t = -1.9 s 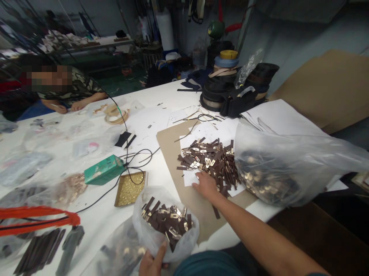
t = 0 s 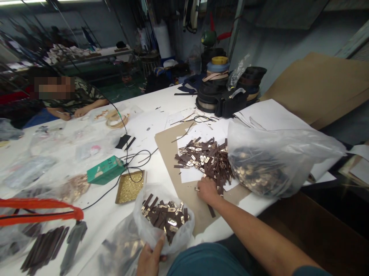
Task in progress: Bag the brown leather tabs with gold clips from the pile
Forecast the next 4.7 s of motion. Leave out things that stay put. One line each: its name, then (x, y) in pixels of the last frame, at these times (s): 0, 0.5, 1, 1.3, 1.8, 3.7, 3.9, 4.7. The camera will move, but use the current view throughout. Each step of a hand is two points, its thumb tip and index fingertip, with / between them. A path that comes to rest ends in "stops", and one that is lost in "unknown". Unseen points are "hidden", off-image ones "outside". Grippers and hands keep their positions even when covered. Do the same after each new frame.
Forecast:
brown leather tabs with gold clips: (198, 189) (174, 202) hidden hidden hidden hidden hidden hidden
brown leather tabs with gold clips: hidden (208, 201) (203, 198) (198, 203) (172, 220) hidden hidden hidden
brown leather tabs with gold clips: hidden hidden hidden hidden (222, 200) (215, 183) (213, 184) (211, 183)
right hand: (200, 189)/(200, 187) (172, 208)/(172, 200) (208, 202)/(207, 199) (204, 202)/(202, 198) (174, 223)/(172, 212) (217, 189)/(217, 180) (218, 191)/(217, 181) (213, 187)/(212, 178)

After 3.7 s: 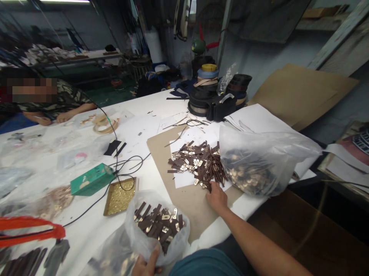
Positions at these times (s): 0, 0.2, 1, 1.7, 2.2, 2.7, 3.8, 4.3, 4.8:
small open plastic bag of tabs: hidden (158, 228) (157, 232) (163, 234) (163, 232) (163, 231) (164, 234) (164, 231) (163, 234)
brown leather tabs with gold clips: (209, 187) (207, 189) (205, 188) (200, 198) hidden hidden hidden hidden hidden
right hand: (212, 193)/(211, 184) (213, 195)/(211, 185) (208, 191)/(206, 182) (203, 203)/(202, 204) (196, 163)/(198, 153) (196, 198)/(190, 188) (199, 199)/(198, 199) (212, 220)/(207, 212) (213, 212)/(213, 212)

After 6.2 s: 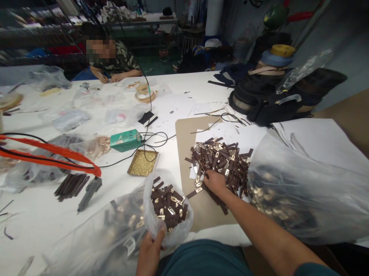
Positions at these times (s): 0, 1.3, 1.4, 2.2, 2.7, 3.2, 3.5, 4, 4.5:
brown leather tabs with gold clips: hidden (183, 176) (185, 177) (197, 184) (190, 195) (182, 175) (180, 167) (169, 197) hidden
right hand: (207, 177)/(208, 176) (190, 184)/(189, 180) (191, 183)/(189, 179) (204, 184)/(205, 184) (191, 200)/(188, 195) (186, 179)/(187, 178) (183, 172)/(184, 167) (169, 199)/(171, 197) (226, 205)/(225, 198)

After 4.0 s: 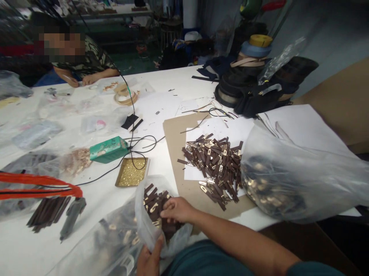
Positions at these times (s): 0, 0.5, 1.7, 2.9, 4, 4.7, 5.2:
brown leather tabs with gold clips: hidden (220, 199) (214, 198) (208, 197) (204, 196) hidden hidden
brown leather tabs with gold clips: hidden hidden hidden hidden hidden (210, 186) (194, 200)
left hand: (161, 234)/(162, 237) (162, 241)/(164, 238) (163, 244)/(163, 241) (163, 244)/(165, 241) (163, 244)/(164, 241) (164, 241)/(164, 240) (166, 242)/(164, 240)
right hand: (165, 209)/(167, 206) (224, 202)/(222, 196) (220, 202)/(220, 201) (216, 200)/(214, 197) (207, 199)/(204, 197) (216, 188)/(211, 186) (191, 199)/(190, 198)

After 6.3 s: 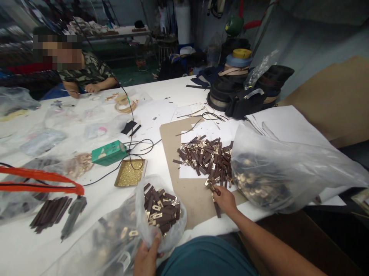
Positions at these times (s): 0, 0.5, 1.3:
brown leather tabs with gold clips: (213, 191) (193, 202) hidden
right hand: (215, 194)/(212, 190) (193, 198)/(191, 198) (222, 193)/(221, 192)

